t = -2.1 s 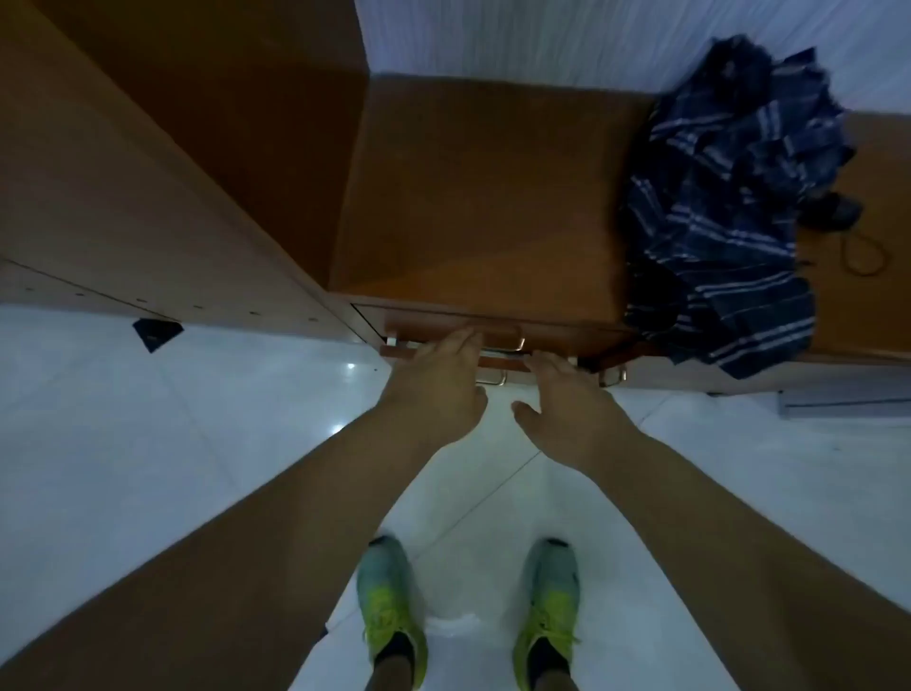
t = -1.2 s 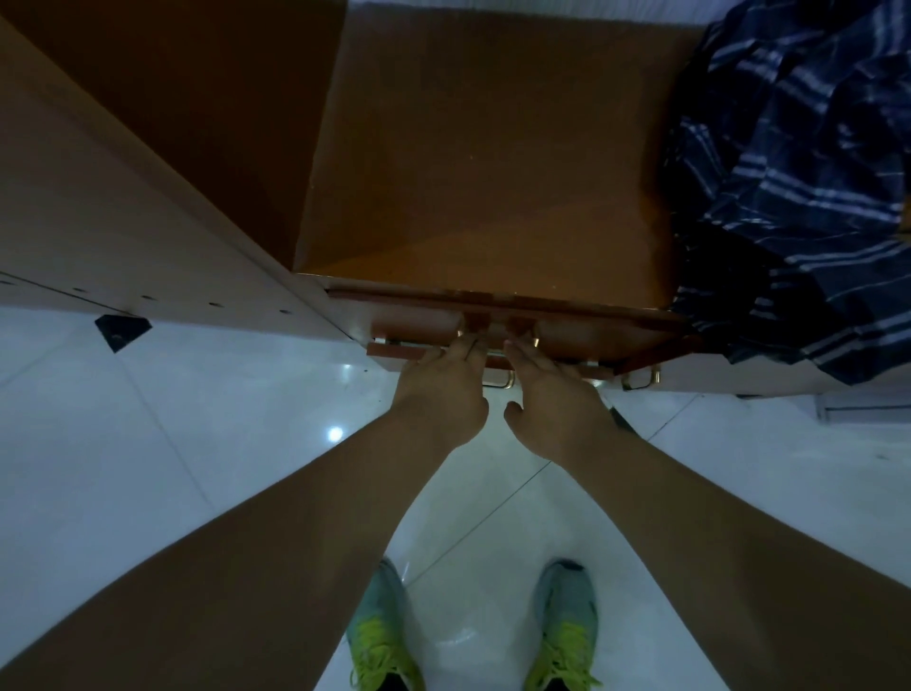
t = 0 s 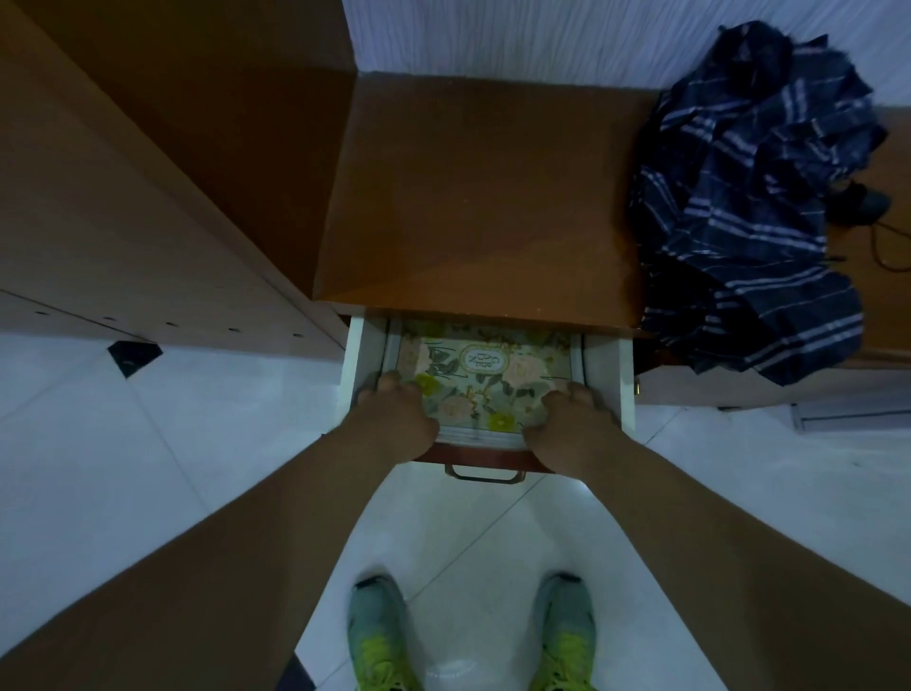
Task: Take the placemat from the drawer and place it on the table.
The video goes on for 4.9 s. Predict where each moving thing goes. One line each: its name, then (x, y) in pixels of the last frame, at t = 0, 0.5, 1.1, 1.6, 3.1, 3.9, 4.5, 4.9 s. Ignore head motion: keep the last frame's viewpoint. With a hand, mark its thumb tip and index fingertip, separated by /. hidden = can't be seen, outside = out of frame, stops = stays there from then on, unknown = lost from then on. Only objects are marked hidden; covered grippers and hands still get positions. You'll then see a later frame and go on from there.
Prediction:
green placemat stack with pink and yellow flowers: (484, 373) (485, 376) (484, 378) (491, 371) (527, 487) hidden hidden hidden
left hand: (430, 422)/(413, 388) (424, 418)/(409, 400) (469, 479)/(454, 398) (424, 382)/(408, 367) (353, 490)/(414, 450) unknown
right hand: (526, 427)/(544, 401) (558, 410)/(560, 381) (550, 415)/(553, 382) (583, 383)/(576, 349) (657, 501)/(650, 435) unknown

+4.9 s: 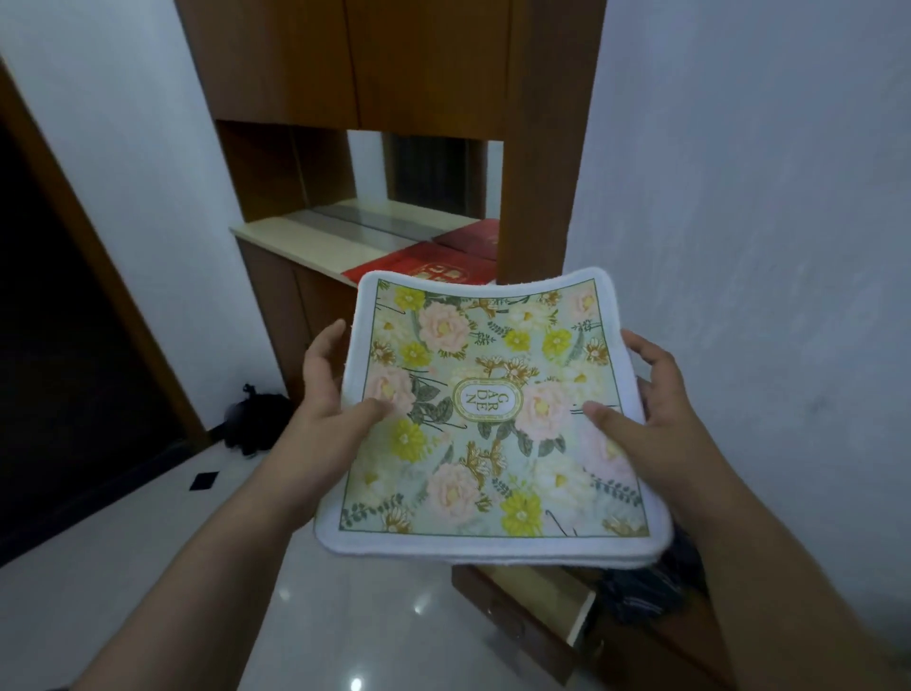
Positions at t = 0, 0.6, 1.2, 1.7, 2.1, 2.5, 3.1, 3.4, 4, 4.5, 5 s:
green placemat stack with pink and yellow flowers: (488, 405) (58, 492) outside hidden hidden hidden hidden hidden hidden hidden hidden
left hand: (386, 399)/(346, 322) outside unknown
right hand: (587, 406)/(620, 337) (219, 449)/(207, 393) outside unknown

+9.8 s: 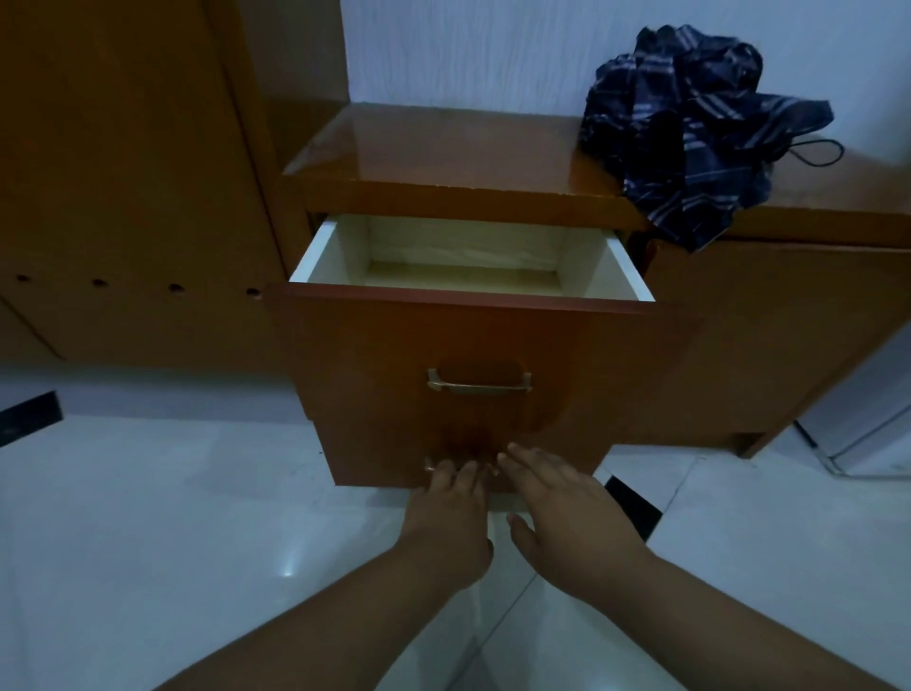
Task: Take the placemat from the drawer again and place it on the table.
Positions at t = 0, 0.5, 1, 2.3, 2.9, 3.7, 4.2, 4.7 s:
wooden drawer with brass handle: (463, 456) (461, 472) (462, 494) (464, 503) stops
wildflower placemat printed BEAUTIFUL: hidden (451, 440) (451, 440) (460, 445) (476, 433) (473, 443) (553, 377) hidden
pink floral placemat stack: hidden hidden hidden hidden (476, 449) (477, 522) (571, 648) hidden
left hand: (486, 532)/(483, 459) (488, 563)/(486, 496) (495, 592)/(487, 527) (403, 450)/(387, 449) (405, 447)/(379, 433) (405, 462)/(382, 455) (317, 471)/(349, 410) unknown
right hand: (506, 511)/(497, 447) (511, 496)/(503, 448) (499, 485)/(507, 451) (516, 463)/(527, 469) (552, 442)/(543, 432) (564, 482)/(566, 475) (832, 457)/(739, 419) unknown

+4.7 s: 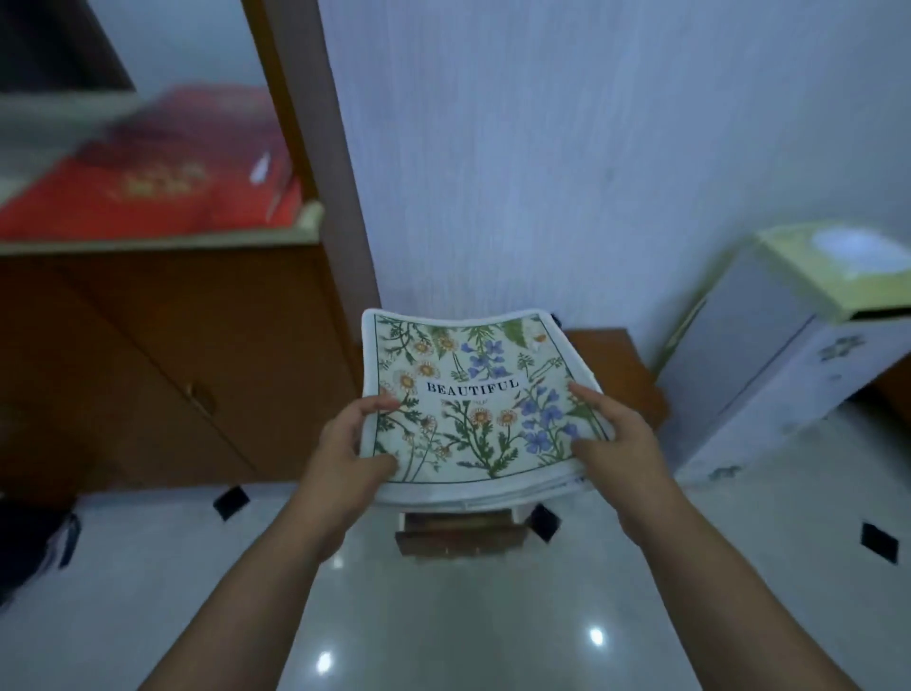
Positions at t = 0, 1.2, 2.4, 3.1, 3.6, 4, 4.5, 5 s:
wildflower placemat printed BEAUTIFUL: (474, 396) (329, 327) hidden hidden hidden hidden hidden hidden
pink floral placemat stack: (480, 504) (490, 480) outside hidden hidden hidden hidden hidden
left hand: (389, 470)/(401, 406) (144, 413)/(41, 295) unknown
right hand: (579, 446)/(564, 387) (464, 291)/(435, 203) unknown

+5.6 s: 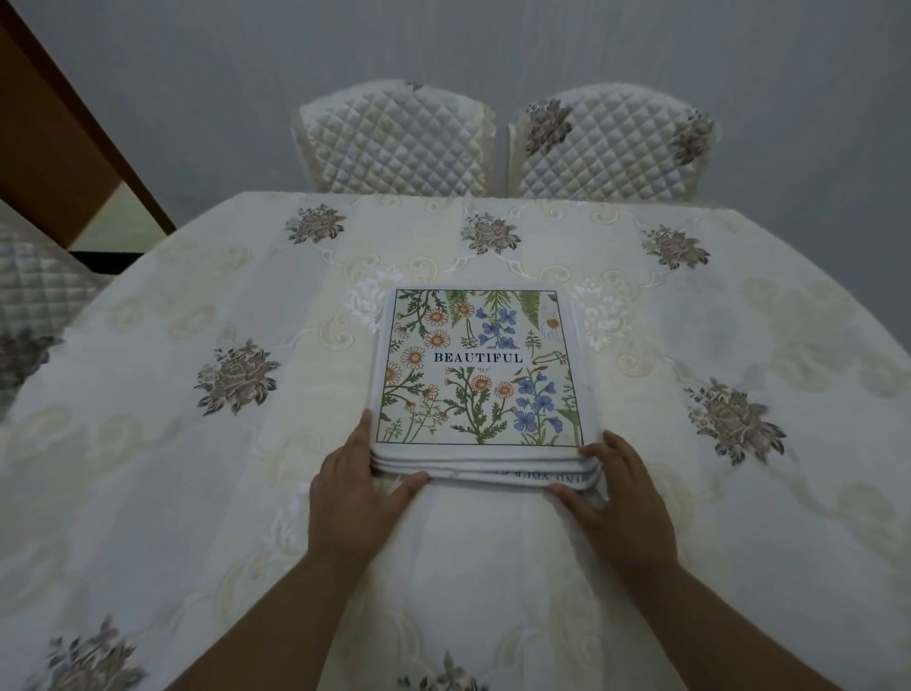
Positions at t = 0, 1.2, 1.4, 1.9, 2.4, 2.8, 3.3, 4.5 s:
wildflower placemat printed BEAUTIFUL: (478, 363) (493, 368) (499, 445) (518, 480) hidden hidden hidden hidden
pink floral placemat stack: (484, 472) (484, 306) (484, 306) (484, 306) (484, 306) (484, 306) (484, 306) hidden
left hand: (426, 473)/(364, 412) (415, 424)/(395, 404) (417, 504)/(434, 461) (395, 525)/(423, 460) unknown
right hand: (554, 492)/(581, 455) (603, 434)/(613, 429) (604, 536)/(579, 490) (639, 556)/(630, 479) unknown

